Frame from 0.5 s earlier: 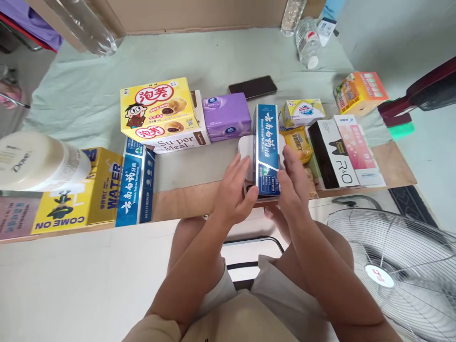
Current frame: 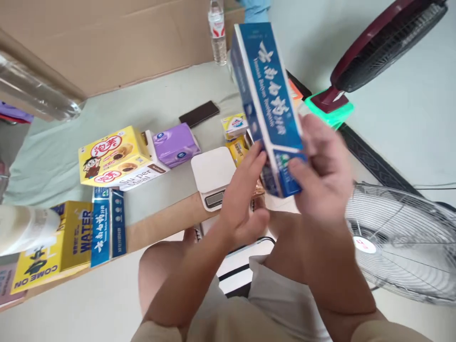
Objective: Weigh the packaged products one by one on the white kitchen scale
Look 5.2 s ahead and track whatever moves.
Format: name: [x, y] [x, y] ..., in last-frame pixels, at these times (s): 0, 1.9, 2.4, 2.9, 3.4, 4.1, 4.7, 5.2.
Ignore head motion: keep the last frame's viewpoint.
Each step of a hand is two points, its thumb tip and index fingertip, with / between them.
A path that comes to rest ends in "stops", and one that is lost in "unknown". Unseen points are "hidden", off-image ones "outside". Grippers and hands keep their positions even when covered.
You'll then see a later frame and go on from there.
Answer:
blue Yunnan Baiyao toothpaste box: [269, 109] [301, 135] stops
blue Yunnan Baiyao toothpaste box: [107, 226] [107, 226] [100, 228] [117, 223] [125, 248] [212, 161] [215, 163] [209, 137]
left hand: [269, 214]/[269, 149] [221, 170]/[222, 162] [61, 266]/[84, 246] [116, 254]/[119, 233] [100, 285]/[111, 261] [205, 196]/[206, 165] [200, 182]/[204, 169] [228, 187]/[214, 152]

